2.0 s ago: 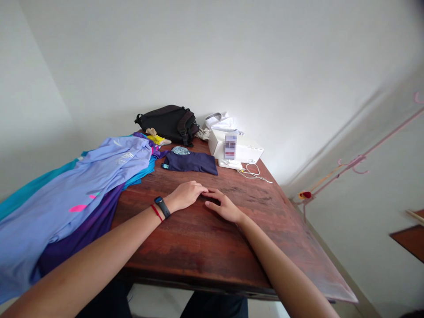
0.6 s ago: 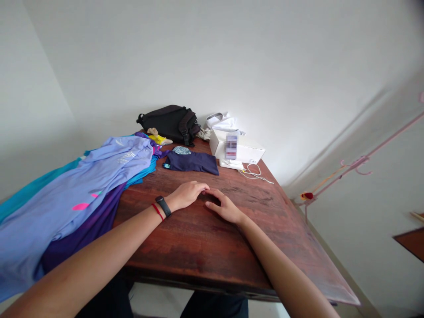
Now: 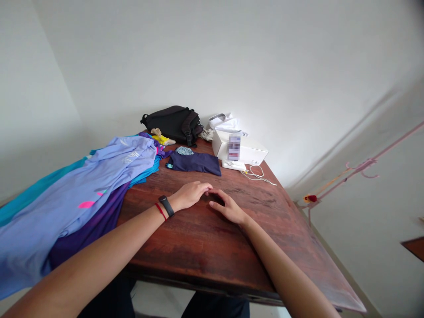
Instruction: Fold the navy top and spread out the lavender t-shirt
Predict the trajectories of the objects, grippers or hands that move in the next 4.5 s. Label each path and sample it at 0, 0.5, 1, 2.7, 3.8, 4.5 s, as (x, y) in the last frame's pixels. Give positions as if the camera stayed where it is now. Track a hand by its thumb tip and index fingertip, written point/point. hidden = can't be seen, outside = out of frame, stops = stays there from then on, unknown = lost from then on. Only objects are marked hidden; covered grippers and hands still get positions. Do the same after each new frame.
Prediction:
lavender t-shirt: (83, 191) (83, 191) (83, 191) hidden (142, 207) (137, 207)
left hand: (207, 192)/(213, 192) (206, 192)/(210, 194) (201, 176)/(204, 166) unknown
right hand: (210, 204)/(207, 192) (210, 204)/(207, 194) (210, 204)/(206, 195) (210, 203)/(206, 195) (221, 188)/(220, 183) (226, 185)/(224, 183)

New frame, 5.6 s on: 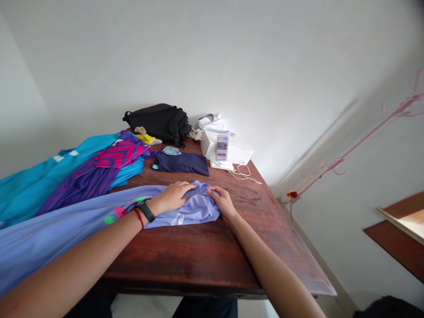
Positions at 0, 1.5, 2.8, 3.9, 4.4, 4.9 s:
left hand: (190, 194)/(199, 187) (192, 196)/(197, 193) (192, 196)/(197, 193) (192, 196)/(197, 193) (192, 196)/(197, 193) (188, 194)/(192, 178)

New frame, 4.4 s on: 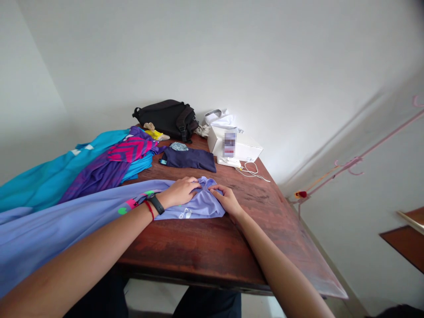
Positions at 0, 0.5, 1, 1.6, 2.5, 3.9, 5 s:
left hand: (199, 191)/(204, 189) (194, 189)/(199, 174) (185, 171)/(184, 169) (179, 159)/(177, 158) (179, 159)/(177, 158) (181, 160)/(179, 159) (174, 150)/(170, 151)
right hand: (210, 190)/(208, 191) (213, 189)/(210, 187) (210, 197)/(207, 183) (207, 204)/(202, 189) (212, 191)/(211, 181) (219, 184)/(221, 178) (205, 212)/(199, 194)

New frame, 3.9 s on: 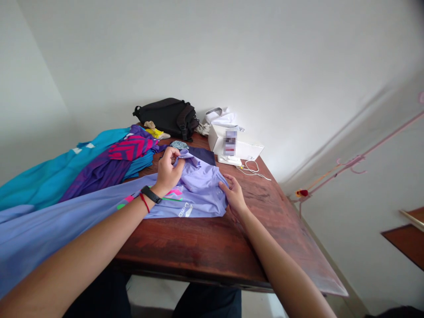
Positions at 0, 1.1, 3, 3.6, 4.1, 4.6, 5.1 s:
lavender t-shirt: (116, 203) (119, 201) outside (219, 236) (201, 233) stops
left hand: (182, 158)/(180, 157) (175, 148)/(170, 149) unknown
right hand: (219, 182)/(222, 176) (206, 210)/(200, 192) outside (258, 176)/(256, 170) (237, 176)/(238, 170) (215, 193)/(216, 181) (215, 194)/(215, 184)

